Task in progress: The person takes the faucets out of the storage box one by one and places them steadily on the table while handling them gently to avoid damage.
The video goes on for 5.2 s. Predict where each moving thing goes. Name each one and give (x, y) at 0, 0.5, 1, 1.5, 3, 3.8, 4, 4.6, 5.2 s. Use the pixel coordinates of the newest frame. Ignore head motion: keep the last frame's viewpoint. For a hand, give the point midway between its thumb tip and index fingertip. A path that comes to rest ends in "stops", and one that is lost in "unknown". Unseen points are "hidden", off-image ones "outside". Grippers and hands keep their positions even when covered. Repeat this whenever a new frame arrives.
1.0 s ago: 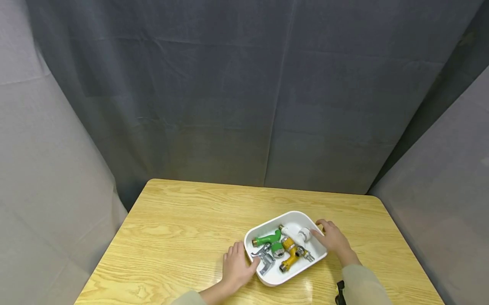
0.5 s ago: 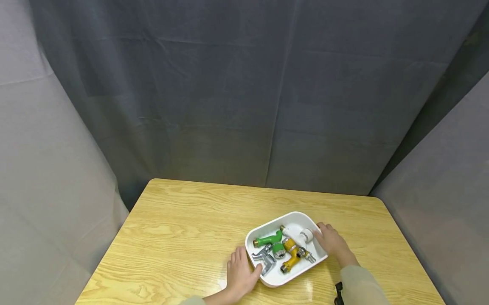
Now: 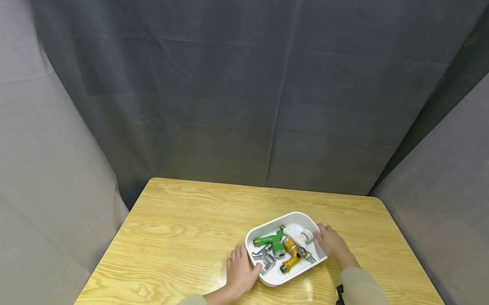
white plastic storage box: (287, 249) (287, 250) (289, 250) (292, 251) (303, 255) stops
left hand: (261, 251) (260, 249) (260, 246) (261, 240) (269, 242) (272, 243) (271, 241) (285, 240) (294, 249)
right hand: (320, 227) (324, 230) (329, 236) (332, 243) (343, 253) stops

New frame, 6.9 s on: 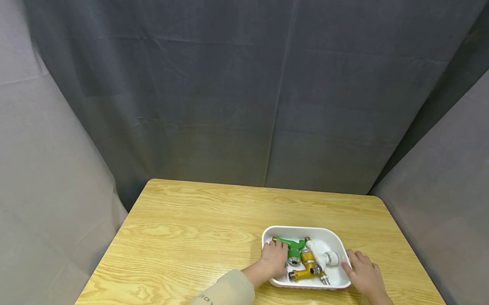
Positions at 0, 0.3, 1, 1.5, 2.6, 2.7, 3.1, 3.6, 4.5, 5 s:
silver chrome faucet: hidden (286, 264) (287, 258) (285, 242) (248, 219) (247, 220) (244, 223) (244, 226) stops
left hand: (291, 256) (292, 257) (296, 252) (294, 240) (259, 217) (258, 218) (255, 221) (254, 225) stops

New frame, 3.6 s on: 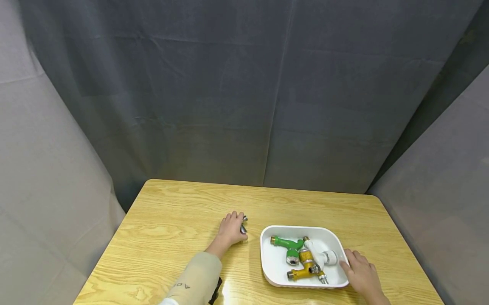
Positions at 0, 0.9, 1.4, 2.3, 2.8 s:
left hand: (252, 225) (252, 227) (252, 226) (280, 217) (299, 232)

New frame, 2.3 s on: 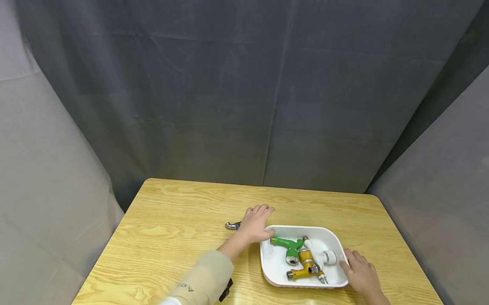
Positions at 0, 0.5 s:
left hand: (280, 217) (299, 232)

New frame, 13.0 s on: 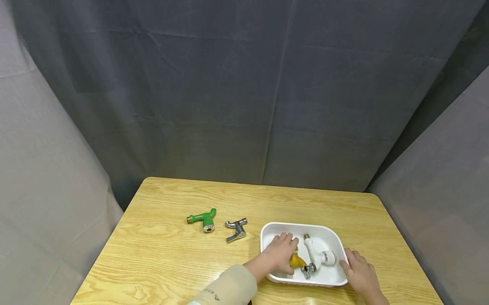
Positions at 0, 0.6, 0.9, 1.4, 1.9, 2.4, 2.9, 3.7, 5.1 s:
yellow faucet: (296, 261) (290, 254) (287, 250) (282, 241) (268, 233) (251, 235) (241, 243) (238, 259) (239, 261)
left hand: (301, 255) (296, 246) (293, 243) (288, 233) (273, 226) (257, 226) (246, 234) (244, 250) (244, 252)

